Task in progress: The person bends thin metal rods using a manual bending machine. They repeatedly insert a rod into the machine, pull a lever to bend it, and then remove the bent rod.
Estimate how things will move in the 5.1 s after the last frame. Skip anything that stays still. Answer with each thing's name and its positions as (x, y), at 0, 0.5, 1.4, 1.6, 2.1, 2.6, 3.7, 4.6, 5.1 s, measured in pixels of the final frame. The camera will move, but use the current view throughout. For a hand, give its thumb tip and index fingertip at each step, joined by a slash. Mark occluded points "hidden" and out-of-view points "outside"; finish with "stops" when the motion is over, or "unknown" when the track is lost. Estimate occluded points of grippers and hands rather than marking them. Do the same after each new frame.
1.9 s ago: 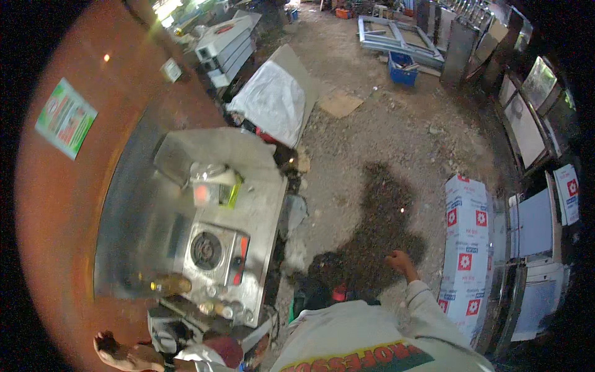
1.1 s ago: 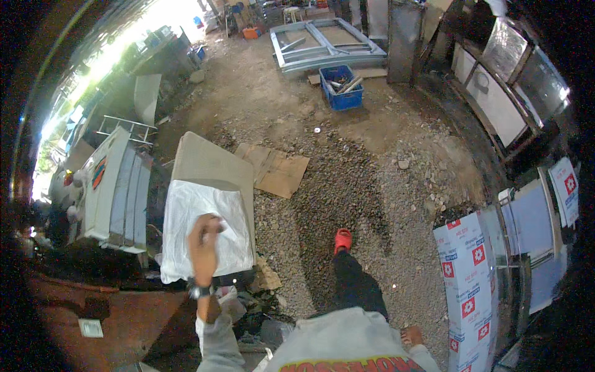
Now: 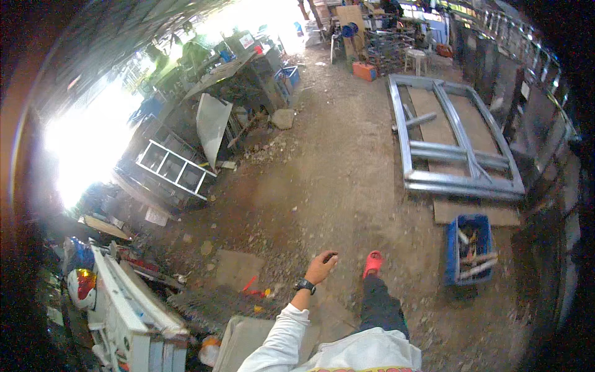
left hand: (336, 257)/(336, 254) (309, 244)/(309, 244) (315, 83)/(314, 88) (303, 94)/(302, 99) (306, 61)/(306, 65) (306, 56)/(306, 58) (270, 49)/(270, 51) (250, 47)/(250, 50) (237, 48)/(238, 51)
right hand: (416, 343)/(414, 346) (410, 138)/(411, 141) (373, 105)/(376, 107) (357, 73)/(358, 75) (348, 67)/(350, 69) (337, 43)/(337, 44) (282, 47)/(282, 48) (254, 43)/(255, 45) (257, 42)/(259, 43)

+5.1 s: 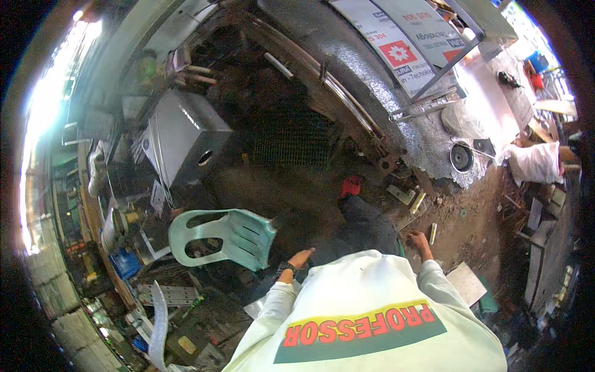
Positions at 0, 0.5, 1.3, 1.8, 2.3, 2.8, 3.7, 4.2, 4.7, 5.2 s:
thin steel rod: hidden hidden hidden hidden hidden hidden (318, 68) (388, 136) (413, 216) (418, 211)
left hand: (313, 251)/(313, 245) (273, 180)/(267, 180) (243, 104)/(244, 108) (208, 126)/(208, 130) (210, 133)/(211, 136) (213, 138)/(212, 143) (219, 137)/(216, 144) (298, 104)/(303, 92) (395, 226)/(394, 222) (399, 149)/(395, 146)
right hand: (408, 226)/(409, 227) (378, 181)/(376, 184) (307, 172)/(311, 175) (331, 100)/(339, 94) (332, 97)/(337, 95) (338, 98)/(339, 93) (343, 92)/(346, 93) (427, 170)/(427, 185) (405, 252)/(407, 249) (412, 243)/(414, 239)

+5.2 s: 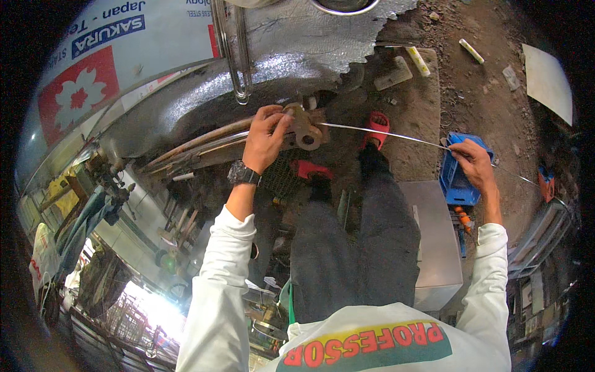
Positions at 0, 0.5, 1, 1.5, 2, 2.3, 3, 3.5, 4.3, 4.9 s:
thin steel rod: (409, 139) (406, 128) (408, 141) (403, 142) (406, 125) (397, 124) (387, 116) (458, 111) stops
left hand: (287, 119)/(285, 116) (289, 121)/(291, 124) (290, 121)/(291, 124) (282, 124)/(287, 131) (264, 124)/(276, 119) (225, 146)/(231, 140) (265, 141)/(242, 144) (268, 134)/(242, 140) (257, 135)/(241, 139) (241, 135)/(234, 140)
right hand: (457, 157)/(455, 148) (450, 134)/(448, 130) (456, 150)/(453, 144) (445, 148)/(443, 144) (427, 127)/(424, 123) (356, 130)/(353, 125) (399, 121)/(399, 120) (302, 157)/(308, 142) (285, 132)/(311, 134) (273, 136)/(299, 134)

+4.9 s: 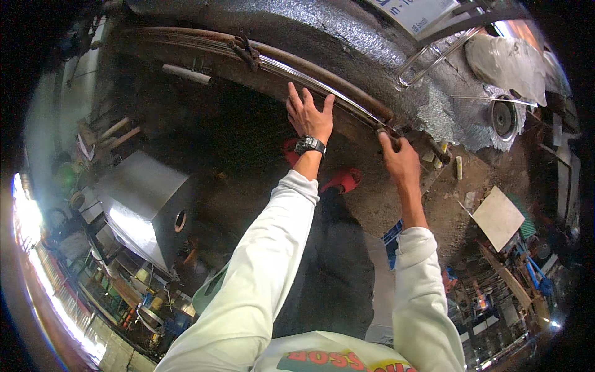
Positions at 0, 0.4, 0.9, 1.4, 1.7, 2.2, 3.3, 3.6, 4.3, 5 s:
rusty bending machine lever: (428, 147) (428, 147) (433, 153) (439, 162) (439, 177) (412, 196) (387, 189) (392, 190) (439, 150) (439, 150)
left hand: (335, 95)/(307, 88) (317, 85)/(309, 95) (324, 100)/(325, 70) (318, 95)/(327, 62) (326, 98)/(332, 64) (342, 106)/(342, 71) (336, 112)/(335, 76) (327, 103)/(331, 68) (324, 102)/(329, 68) (331, 108)/(343, 105)
right hand: (387, 134)/(394, 149) (391, 127)/(399, 136) (445, 138)/(431, 157) (452, 156)/(437, 164) (460, 189)/(444, 188) (431, 229)/(423, 221) (401, 221)/(396, 207) (413, 215)/(392, 207) (463, 151)/(451, 151) (386, 152)/(391, 138)

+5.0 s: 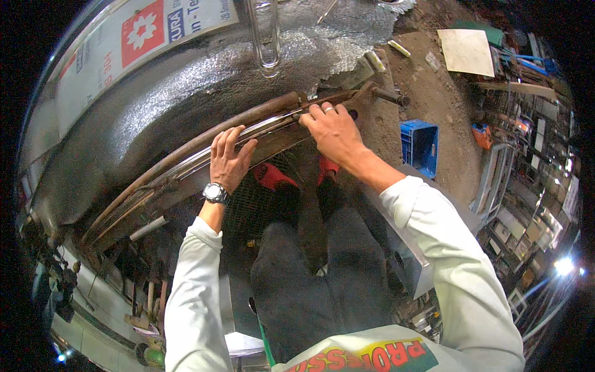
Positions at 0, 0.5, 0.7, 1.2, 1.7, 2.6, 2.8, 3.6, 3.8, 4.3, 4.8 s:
thin steel rod: (281, 153) (281, 153) (281, 153) (306, 140) (293, 150) (413, 112) (470, 104) (570, 228) hidden hidden hidden
thin steel rod: hidden hidden hidden hidden hidden hidden (257, 5) (476, 68) (556, 165) hidden hidden
rusty bending machine lever: (377, 93) (363, 87) (343, 93) (352, 94) (336, 101) stops
left hand: (249, 149)/(253, 138) (261, 148)/(261, 140) (284, 141)/(278, 128) (280, 136)/(292, 157) (277, 159)/(273, 149) (322, 49)/(307, 46) (310, 27)/(297, 26) unknown
right hand: (321, 132)/(311, 118) (371, 93)/(375, 77) (350, 104)/(345, 74) (376, 109)/(360, 81) (377, 114)/(370, 106) (468, 108)/(466, 109) (485, 119)/(484, 119) unknown

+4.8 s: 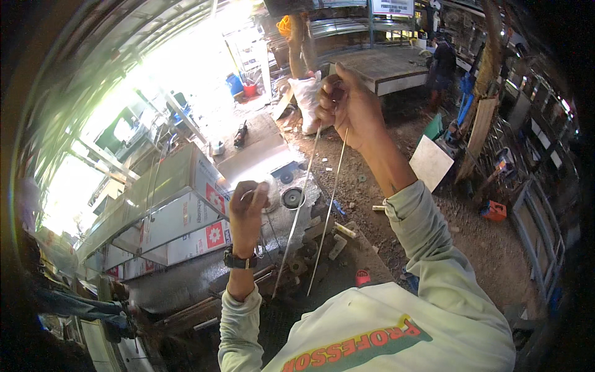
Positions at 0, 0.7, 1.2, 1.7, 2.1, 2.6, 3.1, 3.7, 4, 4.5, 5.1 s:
thin steel rod: (316, 200) (275, 169) (268, 216) (263, 238) (261, 244) (268, 252) (275, 258) (278, 260) (278, 259) (280, 246) (294, 238)
thin steel rod: (269, 234) (272, 172) (266, 218) (262, 240) (259, 245) (268, 253) (275, 260) (277, 262) (278, 261) (280, 247) (293, 240)
left hand: (262, 185)/(262, 191) (244, 144)/(249, 138) (213, 177)/(235, 178) (215, 218)/(228, 202) (216, 223)/(227, 212) (161, 226)/(167, 224) (142, 240)/(149, 243) (145, 240)/(149, 247) (148, 242)/(152, 242) (246, 256)/(259, 235) (343, 274)/(347, 260)
right hand: (340, 61)/(327, 87) (283, 215)/(291, 165) (290, 243)/(287, 203) (281, 266)/(283, 233) (280, 268)/(283, 237) (344, 272)/(334, 240) (358, 279)/(354, 236) (355, 269)/(353, 244) (353, 271)/(349, 242) (300, 256)/(293, 261) (323, 238)/(319, 246)

